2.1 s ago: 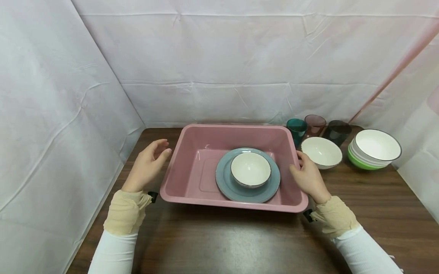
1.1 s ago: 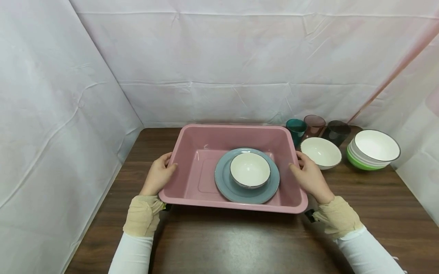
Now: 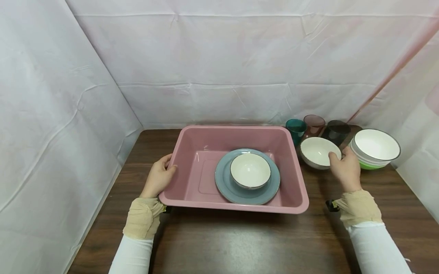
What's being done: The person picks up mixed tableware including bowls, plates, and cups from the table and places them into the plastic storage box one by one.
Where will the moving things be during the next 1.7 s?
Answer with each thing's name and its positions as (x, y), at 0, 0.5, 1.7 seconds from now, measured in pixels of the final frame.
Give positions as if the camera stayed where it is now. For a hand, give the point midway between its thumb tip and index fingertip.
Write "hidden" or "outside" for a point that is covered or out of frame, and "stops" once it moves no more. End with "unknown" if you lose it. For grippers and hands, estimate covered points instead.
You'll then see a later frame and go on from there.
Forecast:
right hand: (339, 152) (337, 161) unknown

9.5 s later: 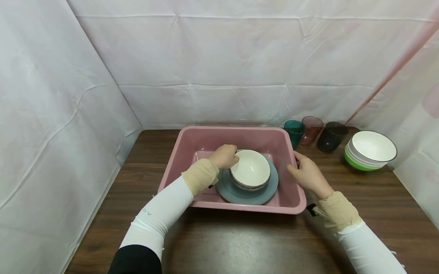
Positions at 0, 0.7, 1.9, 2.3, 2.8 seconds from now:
left hand: (236, 157) (238, 155) (168, 155) (172, 165) (172, 164)
right hand: (289, 159) (290, 159) (290, 158) (290, 158) (294, 151)

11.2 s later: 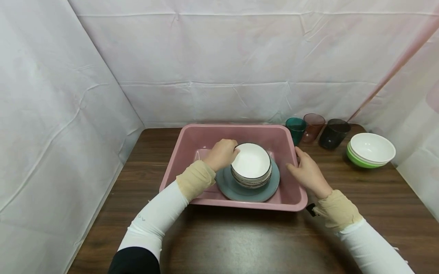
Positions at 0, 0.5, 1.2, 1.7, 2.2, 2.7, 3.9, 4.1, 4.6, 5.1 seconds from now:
left hand: (237, 152) (238, 153) (237, 156) (237, 157) (237, 156) (205, 134) (174, 165) stops
right hand: (293, 155) (293, 155) (293, 154) (293, 154) (293, 154) (292, 154) (292, 153) (292, 153) (310, 137) (350, 119)

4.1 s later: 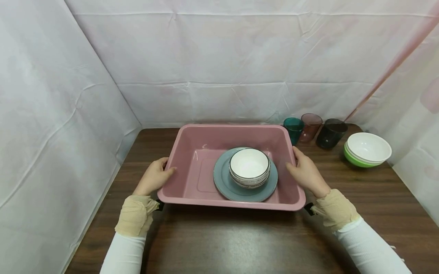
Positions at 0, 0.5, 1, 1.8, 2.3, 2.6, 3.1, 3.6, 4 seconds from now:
right hand: (290, 153) (307, 137) (347, 119) (391, 137) (395, 148) (394, 158) (394, 156) (398, 147) unknown

